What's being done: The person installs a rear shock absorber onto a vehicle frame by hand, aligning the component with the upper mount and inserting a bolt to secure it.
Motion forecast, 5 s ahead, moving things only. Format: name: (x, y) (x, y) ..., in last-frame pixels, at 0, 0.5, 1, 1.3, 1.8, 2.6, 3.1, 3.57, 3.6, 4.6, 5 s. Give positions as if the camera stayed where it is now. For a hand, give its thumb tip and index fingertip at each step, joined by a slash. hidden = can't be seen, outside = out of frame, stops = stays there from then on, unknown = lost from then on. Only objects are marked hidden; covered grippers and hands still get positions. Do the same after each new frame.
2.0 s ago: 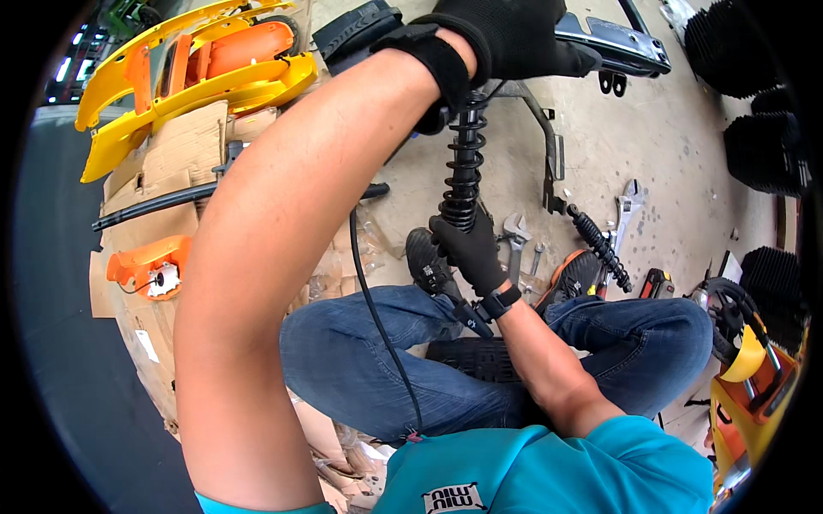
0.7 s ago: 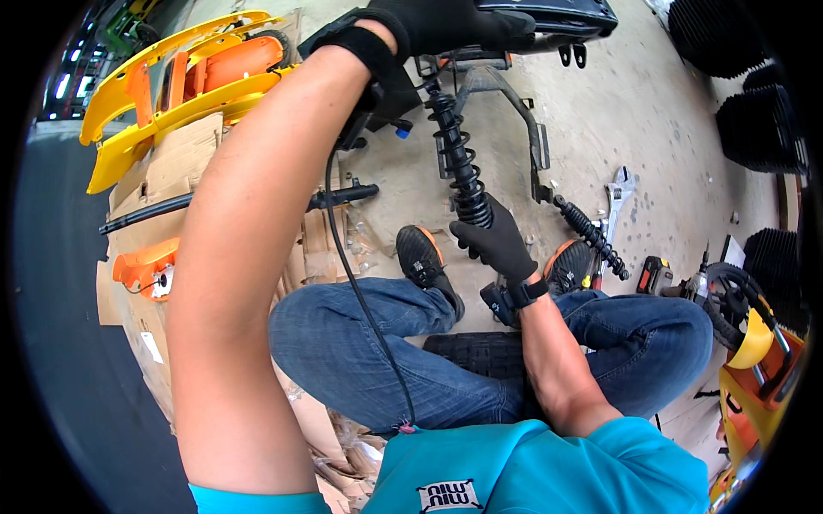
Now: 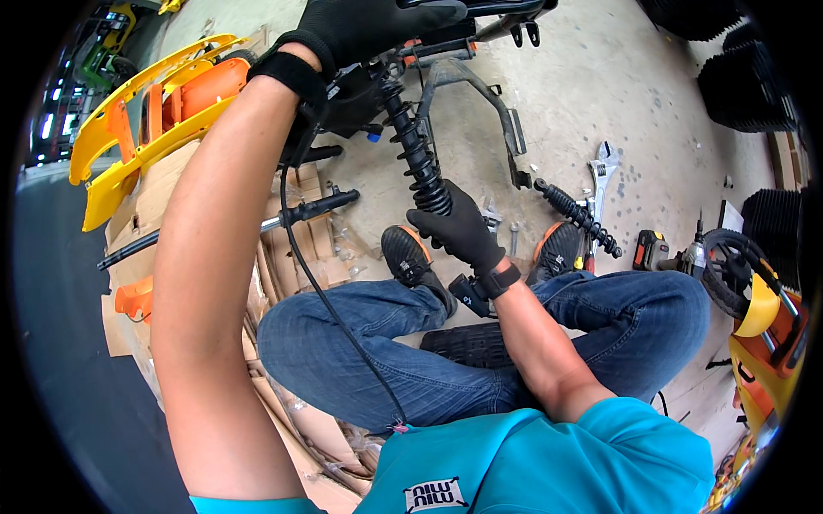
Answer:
black coil-spring shock absorber: (417, 155) (403, 153) (405, 149) (413, 146) (417, 144) (414, 154) (527, 140) (533, 125) (533, 125) (532, 119) (531, 118)
left hand: (458, 14)/(408, 6) (463, 16)/(419, 1) (468, 16)/(422, 1) (468, 15)/(425, 1) (467, 15)/(426, 1) (468, 16)/(420, 4) (447, 13)/(398, 5) (437, 9)/(384, 10) stops
right hand: (414, 216)/(419, 196) (389, 218)/(400, 202) (392, 218)/(402, 203) (405, 212)/(413, 197) (416, 212)/(421, 197) (410, 222)/(418, 204) (508, 207)/(512, 195) (526, 196)/(523, 182) (526, 196)/(523, 182) (523, 188)/(520, 178) (519, 186)/(515, 176)

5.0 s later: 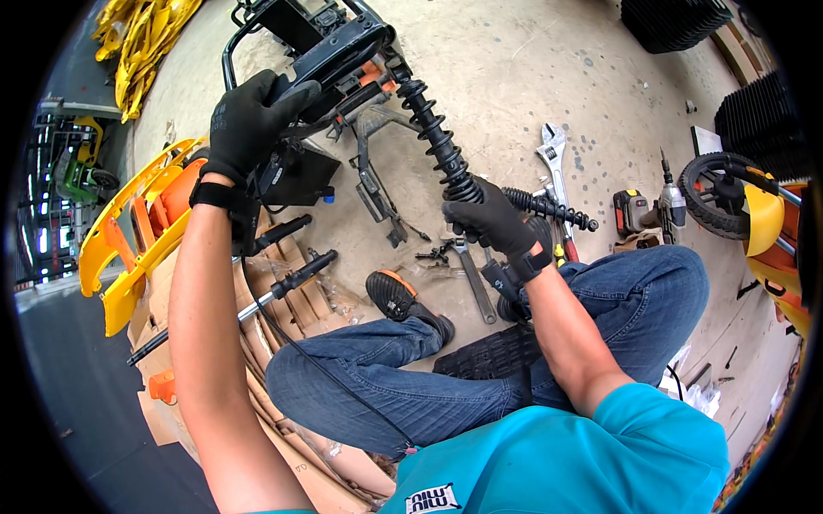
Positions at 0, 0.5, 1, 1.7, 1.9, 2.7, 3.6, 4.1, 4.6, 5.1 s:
black coil-spring shock absorber: (438, 140) (434, 142) (429, 145) (446, 134) (449, 134) (450, 133) (440, 128) (437, 130) (448, 125) (448, 123)
left hand: (310, 89)/(276, 108) (309, 86)/(276, 104) (310, 87)/(277, 104) (313, 85)/(279, 104) (312, 85)/(278, 104) (316, 80)/(284, 96) (311, 79)/(277, 102) (314, 77)/(279, 102) (312, 79)/(277, 103) (317, 78)/(286, 93)
right hand: (446, 207)/(447, 197) (439, 209)/(441, 200) (427, 212)/(432, 204) (463, 198)/(462, 190) (468, 197)/(466, 188) (464, 200)/(465, 189) (453, 194)/(454, 191) (446, 197)/(447, 189) (470, 188)/(467, 181) (469, 187)/(466, 178)

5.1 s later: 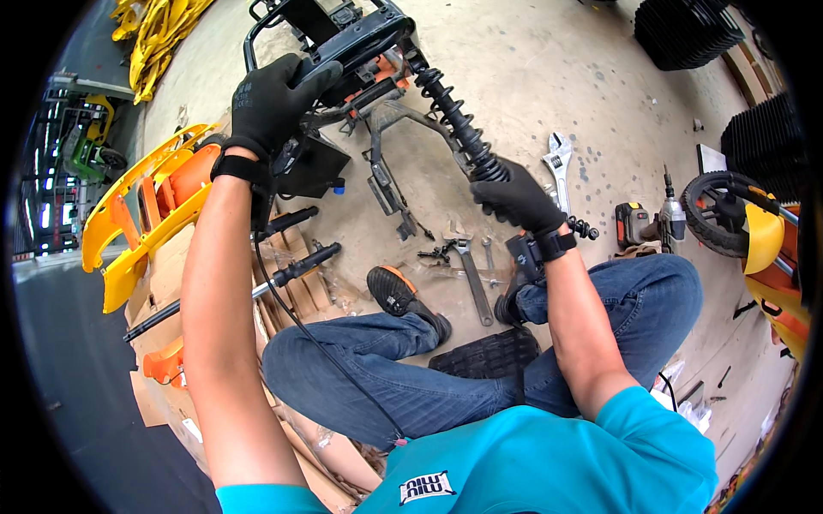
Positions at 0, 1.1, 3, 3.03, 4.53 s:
right hand: (476, 188)/(473, 179) (461, 192)/(462, 188) (468, 194)/(467, 184) (467, 195)/(466, 185) (459, 192)/(459, 184)

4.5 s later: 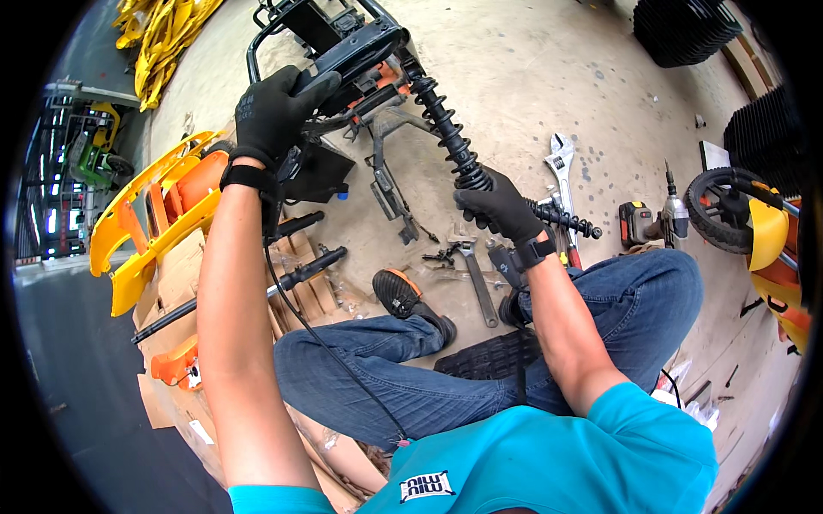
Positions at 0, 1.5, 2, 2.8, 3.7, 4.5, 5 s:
black coil-spring shock absorber: (449, 134) (460, 145) (451, 132) (445, 160) (362, 200) stops
right hand: (459, 194)/(459, 186) (471, 209)/(472, 199) (462, 193)/(464, 185) (463, 226)/(459, 209) (377, 253)/(379, 237) (362, 258)/(367, 242) (369, 256)/(375, 244)

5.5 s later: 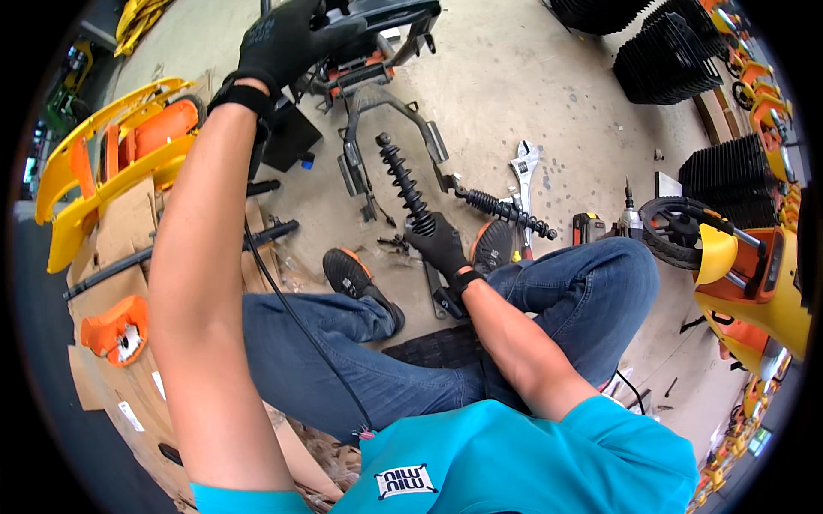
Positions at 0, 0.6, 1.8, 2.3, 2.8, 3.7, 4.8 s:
black coil-spring shock absorber: (406, 189) (401, 211) (482, 154) stops
black coil-spring shock absorber: (507, 212) (507, 212) (507, 212) (493, 204) (490, 174) (469, 160) (469, 160)
left hand: (349, 28)/(318, 20) (305, 169)/(287, 162) (304, 116)/(281, 113) (329, 106)/(325, 85) (339, 98)/(334, 80) (362, 58)/(349, 62) (310, 71)/(295, 53)
right hand: (407, 236)/(422, 225) (413, 251)/(429, 239) (490, 181)/(506, 174) (475, 208)/(486, 194) (491, 189)/(493, 170) (560, 101)/(565, 90) (510, 336)/(515, 333)

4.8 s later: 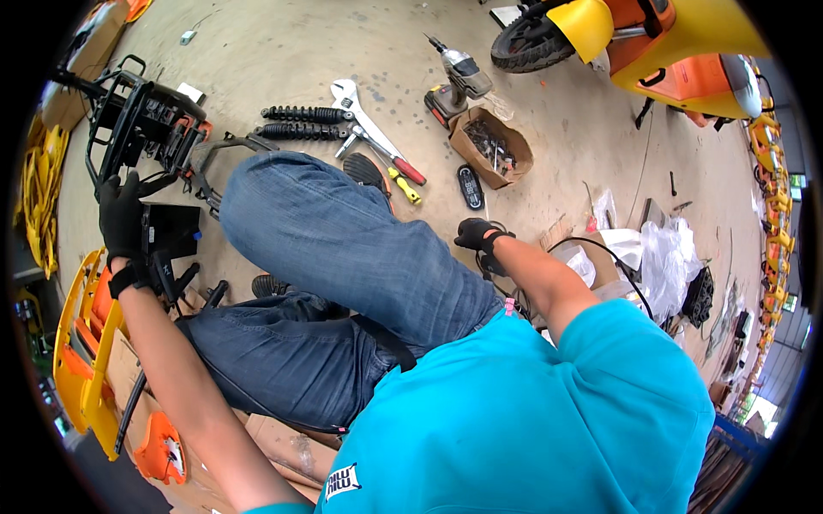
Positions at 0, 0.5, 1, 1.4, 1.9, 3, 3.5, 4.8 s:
left hand: (133, 178)/(123, 174) (120, 202)/(107, 199) (139, 210)/(121, 212) (129, 197)/(121, 204) (143, 228)/(145, 223) (161, 229)/(162, 226) (164, 243)/(168, 246) (173, 252)/(174, 253)
right hand: (456, 242)/(464, 236) (454, 245)/(459, 243) (446, 200)/(453, 197) (377, 114)/(382, 108) (233, 27)/(243, 24) (252, 135)/(255, 129) stops

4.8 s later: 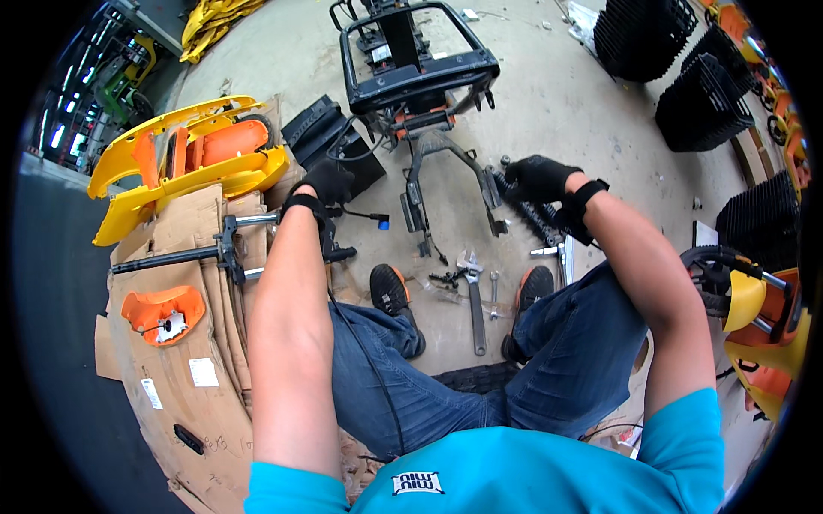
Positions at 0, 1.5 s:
left hand: (344, 193)/(342, 193) (342, 154)/(337, 153)

